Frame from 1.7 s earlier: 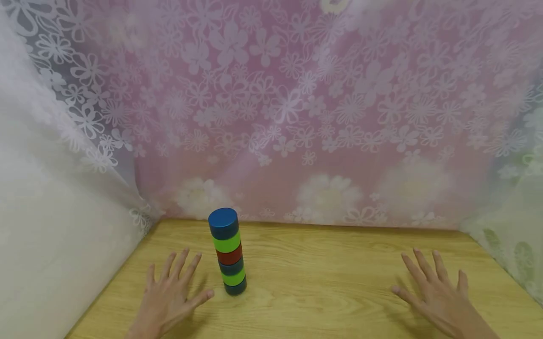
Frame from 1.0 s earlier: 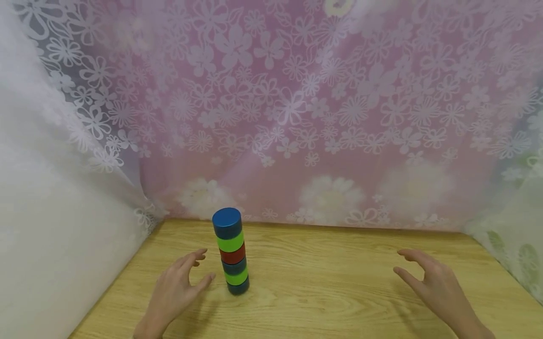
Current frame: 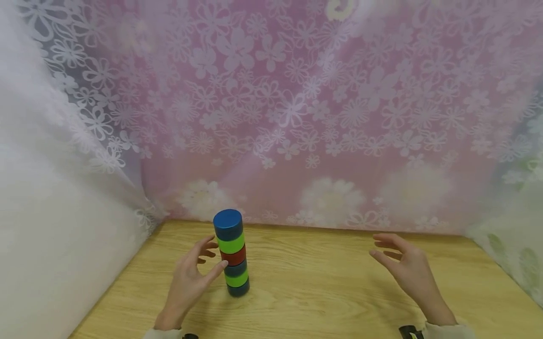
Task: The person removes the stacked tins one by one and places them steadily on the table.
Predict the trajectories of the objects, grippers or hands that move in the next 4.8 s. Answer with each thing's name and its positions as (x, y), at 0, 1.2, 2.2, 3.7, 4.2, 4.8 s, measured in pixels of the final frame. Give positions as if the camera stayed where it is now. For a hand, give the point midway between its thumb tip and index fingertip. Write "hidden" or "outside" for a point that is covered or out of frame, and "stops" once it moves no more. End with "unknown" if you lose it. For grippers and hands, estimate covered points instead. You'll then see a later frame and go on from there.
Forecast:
left hand: (227, 248) (236, 241) stops
right hand: (375, 242) (326, 230) (289, 230) (252, 224) (245, 223) (235, 221)

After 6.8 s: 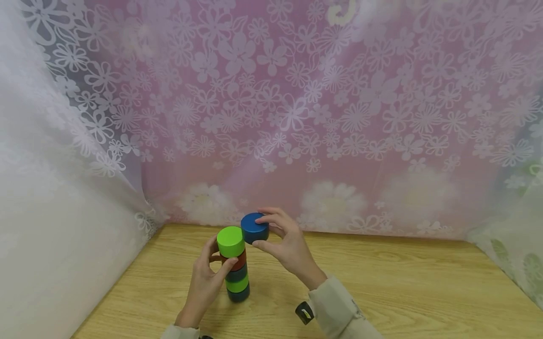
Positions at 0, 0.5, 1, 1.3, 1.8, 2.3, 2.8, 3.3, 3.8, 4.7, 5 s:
round blue tin: (255, 228) (263, 231) (272, 236) (276, 239) (285, 244) (293, 250) (299, 258) (299, 267) (298, 275) (295, 279) (295, 280)
right hand: (259, 232) (267, 236) (276, 241) (280, 243) (289, 249) (295, 254) (302, 262) (303, 270) (303, 278) (300, 283) (301, 286)

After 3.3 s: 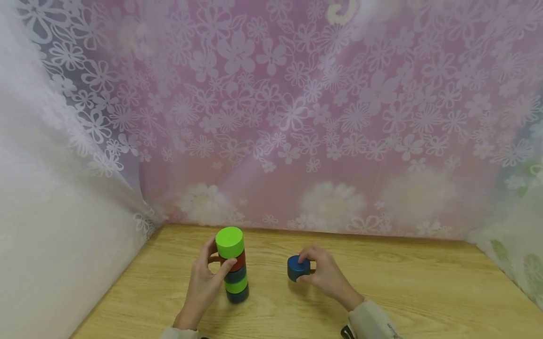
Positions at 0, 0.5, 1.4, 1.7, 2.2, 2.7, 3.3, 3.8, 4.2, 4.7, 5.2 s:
round blue tin: (299, 268) (295, 276) (292, 279) (292, 280) stops
right hand: (302, 271) (302, 279) (300, 284) (300, 287) (296, 272) (287, 255) (282, 245) (277, 240) (266, 238) (256, 239) (246, 238)

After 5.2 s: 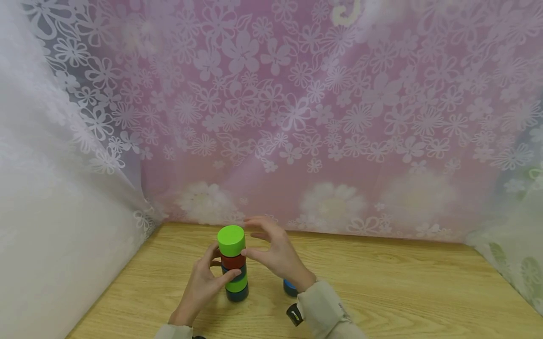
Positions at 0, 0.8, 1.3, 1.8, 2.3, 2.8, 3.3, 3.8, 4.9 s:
round lime green tin: (232, 240) (232, 240) (232, 240) (239, 238) (246, 239) (255, 242) (265, 244) (276, 249) (295, 258)
right hand: (247, 238) (238, 239) (235, 243) (242, 243) (250, 244) (259, 247) (268, 249) (279, 254) (300, 264)

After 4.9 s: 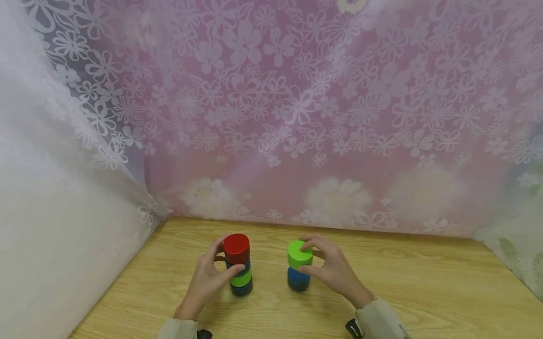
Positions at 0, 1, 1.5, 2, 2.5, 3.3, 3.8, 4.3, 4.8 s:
round lime green tin: (300, 254) (311, 261) (316, 263) (320, 267) (321, 271) (320, 276) (320, 278) stops
right hand: (305, 260) (316, 268) (321, 270) (325, 274) (327, 277) (327, 284) (327, 286) (326, 285) (321, 268)

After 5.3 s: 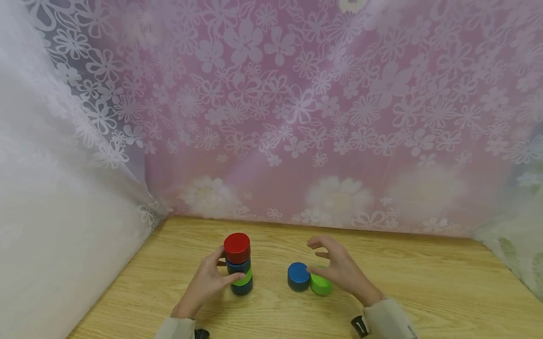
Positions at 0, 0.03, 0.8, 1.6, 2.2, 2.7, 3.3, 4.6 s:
round red tin: (237, 249) (237, 249) (237, 249) (237, 249) (237, 249) (237, 249) (237, 248) (263, 247)
right hand: (311, 256) (310, 255) (286, 247) (265, 244) (252, 244) (246, 245) (240, 249) (266, 252)

